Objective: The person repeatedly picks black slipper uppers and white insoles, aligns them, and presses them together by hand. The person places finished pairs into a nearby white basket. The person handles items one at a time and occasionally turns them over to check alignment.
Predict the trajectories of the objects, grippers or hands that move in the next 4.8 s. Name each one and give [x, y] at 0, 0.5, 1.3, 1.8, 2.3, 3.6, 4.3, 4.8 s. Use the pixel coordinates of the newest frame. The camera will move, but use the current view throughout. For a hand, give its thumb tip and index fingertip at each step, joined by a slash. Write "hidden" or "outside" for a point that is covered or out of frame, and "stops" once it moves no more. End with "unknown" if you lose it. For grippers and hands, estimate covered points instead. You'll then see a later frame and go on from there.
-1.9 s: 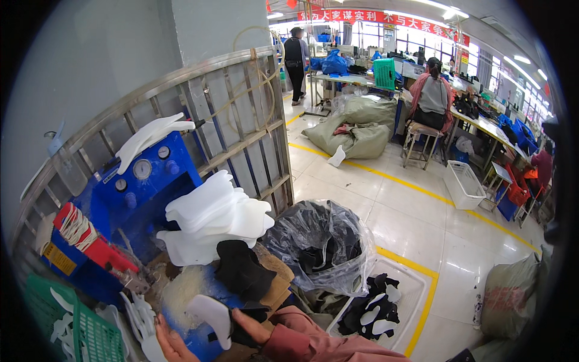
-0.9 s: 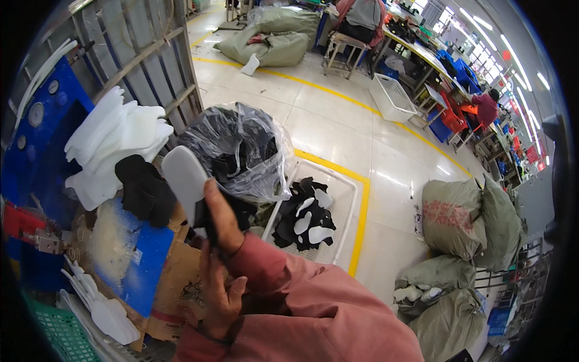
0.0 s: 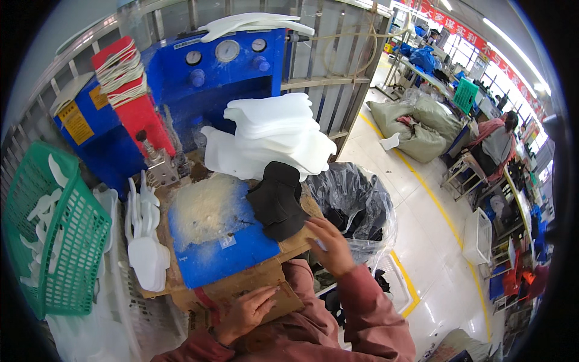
black slipper upper: [277, 200] [278, 197] [273, 226] [237, 246] hidden [207, 235] [208, 215] [197, 205]
left hand: [274, 303]/[276, 288] [260, 299]/[262, 287] [267, 247]/[245, 213] [201, 228]/[197, 228] [213, 256]/[215, 247] [229, 257]/[231, 247] [227, 259]/[229, 243] [219, 243]/[215, 230]
right hand: [314, 243]/[311, 225] [283, 214]/[281, 203] [291, 234]/[284, 234] [284, 243]/[274, 240] [243, 255]/[226, 249] [235, 217]/[208, 211] [246, 193]/[205, 190] [233, 174]/[195, 171]

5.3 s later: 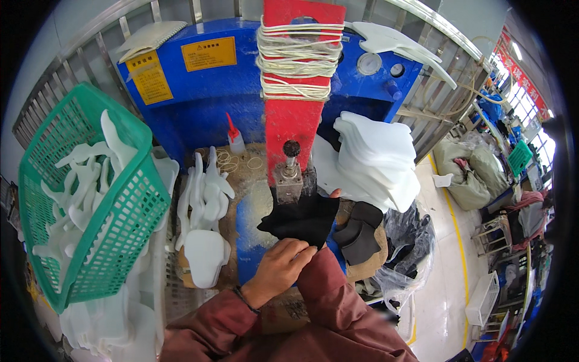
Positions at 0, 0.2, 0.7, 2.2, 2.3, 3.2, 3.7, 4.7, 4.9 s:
black slipper upper: [300, 219] [301, 214] [283, 212] [306, 239] [306, 239] [287, 225] [286, 237] [294, 219] [286, 222]
left hand: [306, 257]/[313, 248] [308, 253]/[316, 244] [291, 250]/[299, 241] [306, 288]/[316, 279] [307, 287]/[316, 279] [293, 271]/[301, 263] [294, 282]/[303, 274] [202, 246]/[200, 230] [205, 244]/[204, 229]
right hand: [334, 190]/[293, 176] [334, 189]/[292, 176] [314, 184]/[272, 176] [339, 216]/[296, 208] [341, 215]/[298, 207] [322, 199]/[281, 189] [319, 211]/[279, 205] [330, 187]/[284, 177] [319, 188]/[274, 181]

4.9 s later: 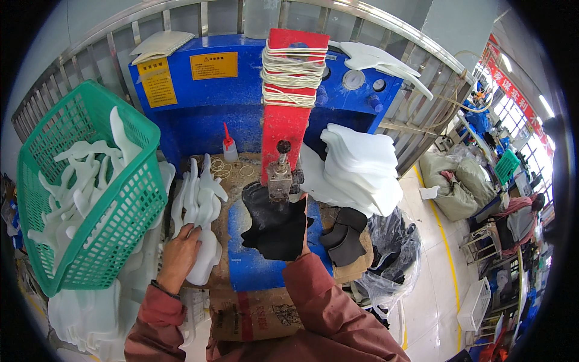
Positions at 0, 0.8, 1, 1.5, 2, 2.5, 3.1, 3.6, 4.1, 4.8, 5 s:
black slipper upper: [276, 223] [282, 232] [283, 234] [274, 233] [277, 235] [294, 268] stops
white foam insole: [203, 255] [200, 258] [200, 263] [240, 288] [265, 264] [280, 252] [284, 253] [278, 254] [281, 254] [283, 252] [279, 249]
left hand: [197, 245]/[197, 230] [187, 238]/[185, 228] [184, 246]/[183, 238] [201, 263]/[202, 255] [227, 251]/[229, 245] [255, 235]/[254, 229] [256, 237]/[254, 232] [257, 234]/[255, 229] [259, 235]/[256, 229] [261, 237]/[260, 224] [276, 256]/[282, 242]
right hand: [306, 192]/[265, 184] [304, 204]/[265, 201] [305, 205]/[268, 202] [297, 204]/[259, 202] [300, 216]/[259, 219] [302, 238]/[266, 240] [300, 242]/[268, 243] [298, 243]/[267, 245] [298, 243]/[268, 247] [303, 241]/[270, 241] [297, 244]/[269, 243]

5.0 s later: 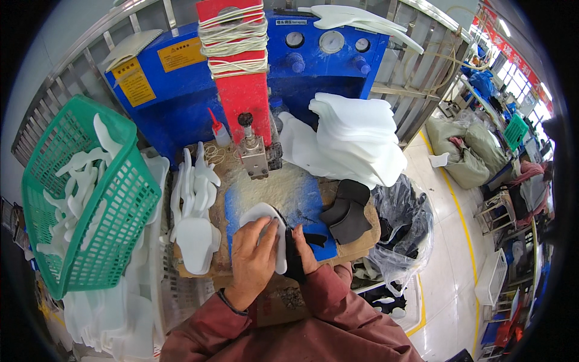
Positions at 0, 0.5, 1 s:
black slipper upper: [290, 251] [289, 249] [312, 252]
white foam insole: [267, 231] [266, 229] [292, 228]
left hand: [270, 238]/[273, 222] [278, 242]/[282, 225] [264, 236]/[260, 233]
right hand: [294, 223]/[266, 225] [290, 231]/[271, 223] [330, 218]/[290, 212]

